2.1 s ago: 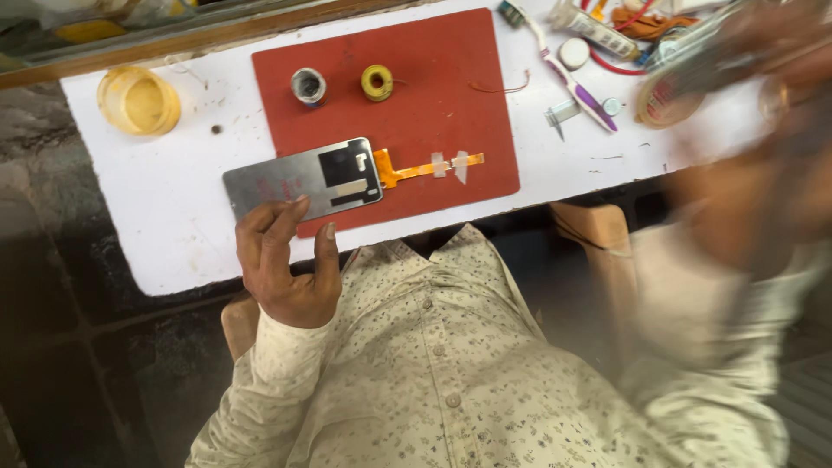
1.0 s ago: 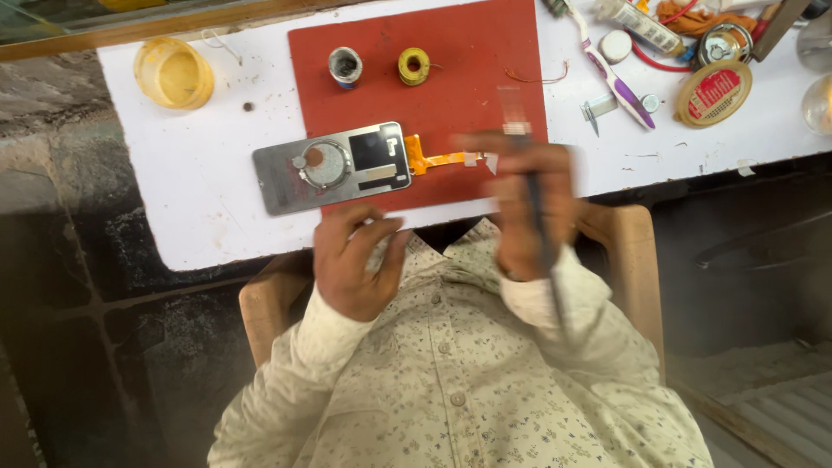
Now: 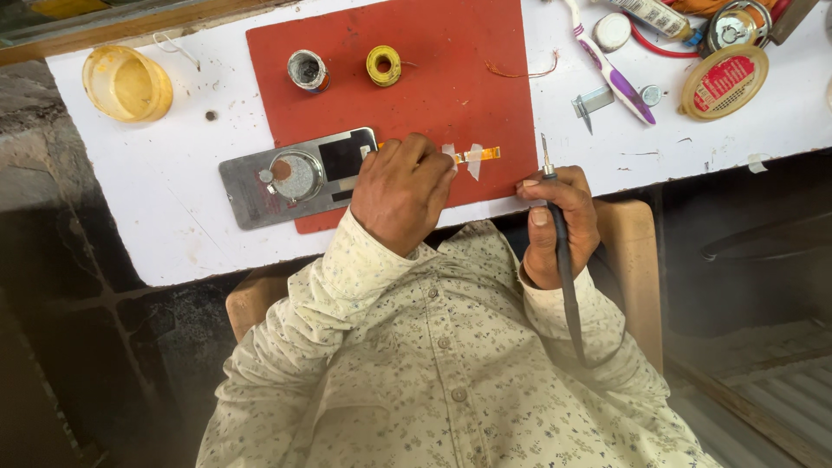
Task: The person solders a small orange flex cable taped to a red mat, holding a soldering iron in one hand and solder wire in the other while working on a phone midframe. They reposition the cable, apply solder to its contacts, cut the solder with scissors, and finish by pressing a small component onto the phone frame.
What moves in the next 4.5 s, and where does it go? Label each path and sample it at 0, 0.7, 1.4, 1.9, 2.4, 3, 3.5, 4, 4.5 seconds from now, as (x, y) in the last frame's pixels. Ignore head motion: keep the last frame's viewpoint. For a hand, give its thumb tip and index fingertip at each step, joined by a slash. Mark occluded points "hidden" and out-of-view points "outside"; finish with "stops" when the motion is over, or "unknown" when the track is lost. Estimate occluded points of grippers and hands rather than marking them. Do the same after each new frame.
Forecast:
black soldering iron: (558, 218) (548, 216) (546, 213) (545, 213) (544, 213) (543, 212) (542, 213) (539, 212) (550, 212)
left hand: (450, 175)/(446, 169) (448, 180)/(449, 167) (434, 172)/(443, 141) (442, 167)/(447, 154) (446, 171)/(447, 162) (456, 170)/(452, 158) (454, 176)/(453, 147) (452, 173)/(456, 149) (450, 172)/(446, 134)
right hand: (535, 212)/(531, 189) (525, 209)/(524, 184) (523, 203)/(521, 180) (523, 203)/(521, 181) (522, 203)/(520, 180) (520, 202)/(521, 179) (518, 202)/(520, 179) (515, 201)/(519, 179) (526, 200)/(528, 174)

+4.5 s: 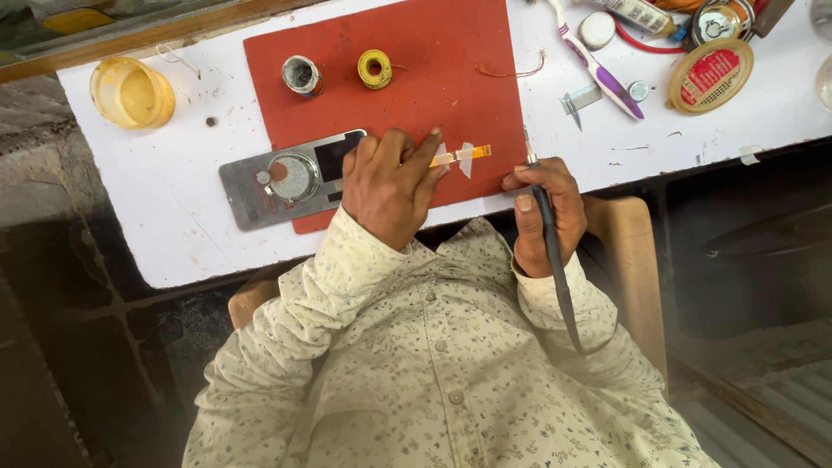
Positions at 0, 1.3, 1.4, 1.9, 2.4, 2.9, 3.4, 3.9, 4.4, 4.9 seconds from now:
black soldering iron: (543, 208) (539, 210) (539, 209) (536, 211) (555, 205) (546, 215) (535, 220) (532, 221) (525, 222) (520, 222)
left hand: (445, 172)/(440, 135) (450, 169)/(442, 165) (449, 169)/(442, 165) (448, 171)/(442, 168) (443, 172)/(448, 151) (446, 177)/(442, 169) (444, 178)/(438, 164) (447, 165)/(439, 158) (446, 164)/(437, 158) (439, 162)/(433, 157)
right hand: (519, 197)/(521, 172) (519, 201)/(522, 177) (519, 201)/(522, 177) (517, 202)/(521, 176) (530, 192)/(534, 166) (523, 206)/(529, 180) (514, 212)/(529, 180) (510, 210)/(528, 177) (504, 205)/(519, 185) (497, 205)/(510, 185)

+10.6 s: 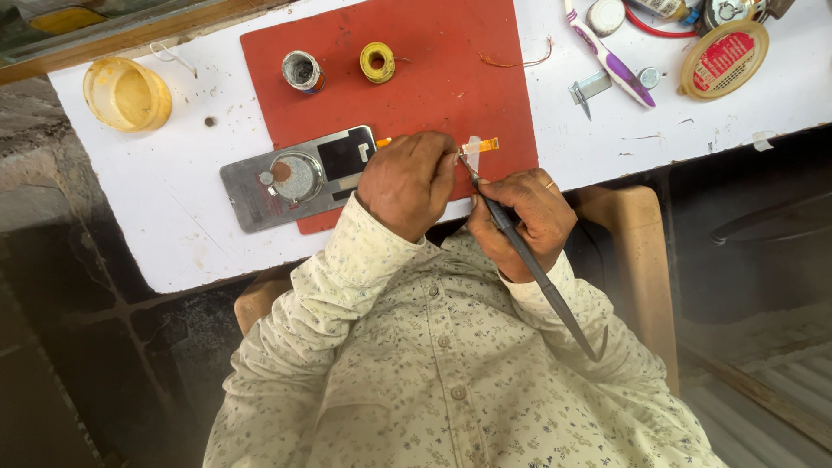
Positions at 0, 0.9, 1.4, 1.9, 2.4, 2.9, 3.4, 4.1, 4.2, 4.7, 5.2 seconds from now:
black soldering iron: (504, 225) (506, 223) (516, 222) (520, 220) (597, 189) (553, 219) (516, 222) (510, 224) stops
right hand: (478, 199)/(486, 184) (477, 195)/(487, 184) (486, 196)/(498, 186) (489, 195)/(502, 186) (574, 163)/(582, 147) (534, 193)/(532, 169) (487, 202)/(500, 185) (483, 200)/(492, 180) stops

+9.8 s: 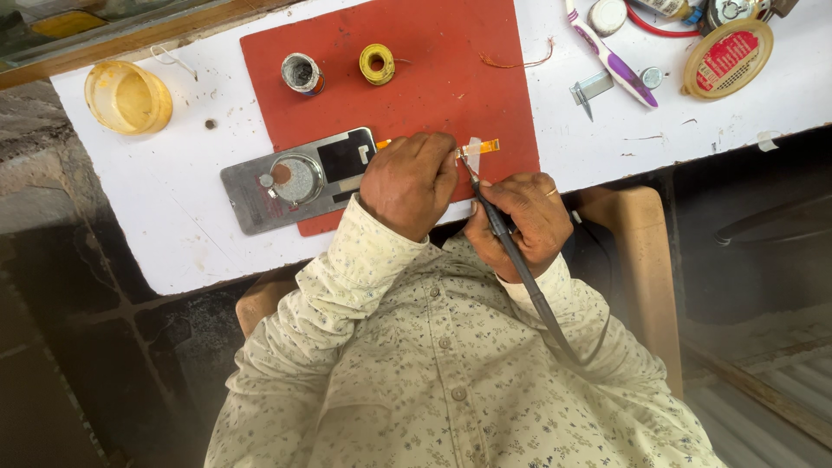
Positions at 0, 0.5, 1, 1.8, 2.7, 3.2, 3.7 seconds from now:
black soldering iron: (499, 227) (498, 227) (499, 228) (497, 230) (507, 234) (512, 231) (516, 228)
right hand: (475, 204)/(485, 186) (473, 202)/(484, 186) (475, 204)/(485, 186) (472, 204)/(483, 186) (482, 205)/(491, 193) (486, 205)/(495, 194) (491, 205)/(501, 190)

